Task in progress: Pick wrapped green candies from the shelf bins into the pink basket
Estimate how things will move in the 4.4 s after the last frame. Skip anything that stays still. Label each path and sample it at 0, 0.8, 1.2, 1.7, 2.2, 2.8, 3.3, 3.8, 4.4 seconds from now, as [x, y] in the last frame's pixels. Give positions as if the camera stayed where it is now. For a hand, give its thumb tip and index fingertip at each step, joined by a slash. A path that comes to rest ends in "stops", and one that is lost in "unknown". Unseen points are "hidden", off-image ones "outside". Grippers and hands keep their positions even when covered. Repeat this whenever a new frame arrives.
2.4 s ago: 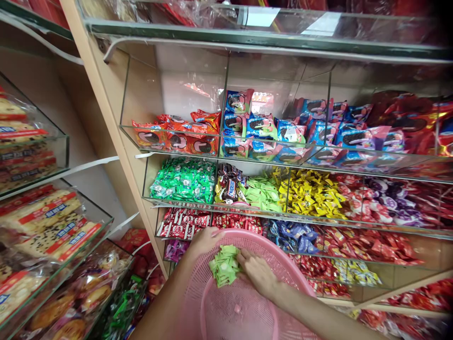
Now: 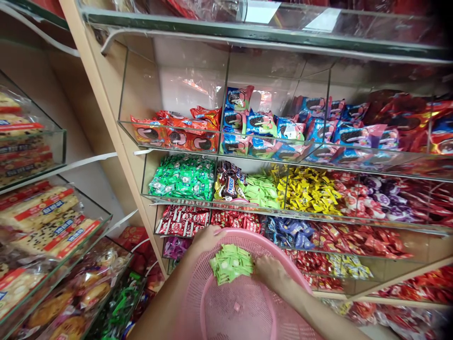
pink plastic basket: [248, 292] [249, 294] [249, 292] [249, 290] [251, 286] [251, 282] [248, 273] [248, 271] [255, 275]
right hand: [260, 269]/[257, 267] [261, 272]/[256, 271] [259, 272]/[257, 265] [253, 274]/[255, 267] [252, 260]/[257, 256] [258, 173]/[254, 169] unknown

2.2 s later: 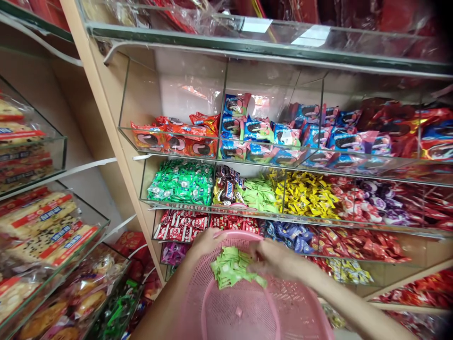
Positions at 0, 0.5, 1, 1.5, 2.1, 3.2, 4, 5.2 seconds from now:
pink plastic basket: [251, 293] [251, 289] [248, 279] [247, 277] [255, 281] [255, 281] [254, 281] [253, 277]
right hand: [251, 266]/[257, 262] [257, 177]/[252, 173] unknown

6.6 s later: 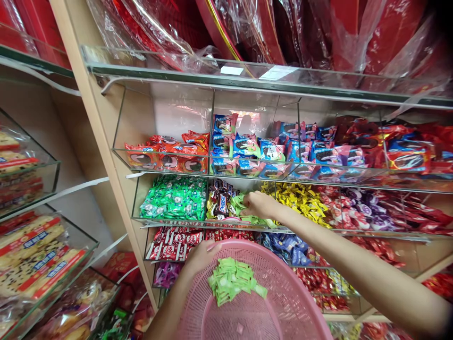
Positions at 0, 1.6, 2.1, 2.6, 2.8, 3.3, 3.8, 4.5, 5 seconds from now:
pink plastic basket: hidden [250, 300] [250, 302] [251, 304] [250, 304] [252, 307] [251, 314] [249, 321] [246, 323]
handful of light green wrapped candies: hidden hidden [241, 203] [241, 205] [240, 205] [252, 200] [256, 277] [248, 288] [246, 289]
right hand: [242, 214]/[248, 211] [251, 211]/[256, 208] [244, 216]/[249, 211] [245, 216]/[248, 210] [244, 214]/[248, 210] [250, 208]/[257, 206] [264, 287]/[260, 284] [257, 297]/[250, 290] [257, 301]/[246, 279]

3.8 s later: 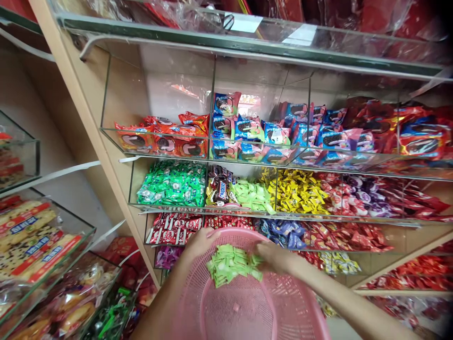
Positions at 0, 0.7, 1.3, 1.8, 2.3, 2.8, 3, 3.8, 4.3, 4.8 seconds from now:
pink plastic basket: [248, 292] [246, 297] [243, 299] [242, 299] [243, 290] [243, 286] [243, 286] [243, 283] stops
handful of light green wrapped candies: [253, 260] [245, 269] [243, 269] [242, 269] [248, 270] [249, 270] [250, 270] hidden hidden hidden
right hand: [261, 268]/[256, 265] [254, 277]/[247, 271] [253, 280]/[243, 261] [252, 279]/[243, 258] [244, 265]/[249, 262] [272, 213]/[272, 211] [277, 204]/[277, 208] [262, 194]/[263, 192] [262, 202]/[258, 203] [264, 204]/[256, 200]

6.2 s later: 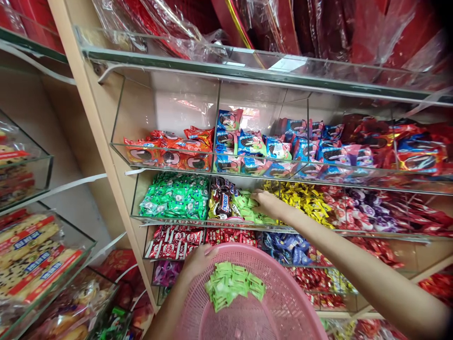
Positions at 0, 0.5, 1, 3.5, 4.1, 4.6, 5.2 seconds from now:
pink plastic basket: [248, 301] [248, 301] [248, 299] [249, 323] [250, 323] [251, 325] [252, 330]
handful of light green wrapped candies: [252, 200] [248, 196] [245, 197] hidden [253, 290] [252, 297] [252, 305]
left hand: [219, 248]/[213, 257] [218, 248]/[213, 254] [217, 248]/[212, 256] [219, 255]/[214, 262] [220, 253]/[215, 261] [223, 254]/[220, 258] [223, 257]/[218, 262]
right hand: [255, 208]/[254, 206] [251, 200]/[253, 200] [249, 203]/[242, 198] unknown

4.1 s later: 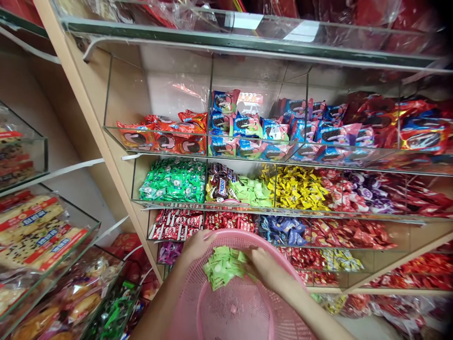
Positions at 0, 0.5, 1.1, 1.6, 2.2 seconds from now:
handful of light green wrapped candies: [248, 265] [248, 272] [247, 279] [245, 282] [248, 274]
right hand: [248, 264]/[244, 263] [254, 287]/[245, 273] [257, 302]/[248, 289] [255, 297]/[245, 288] [258, 290]/[250, 283]

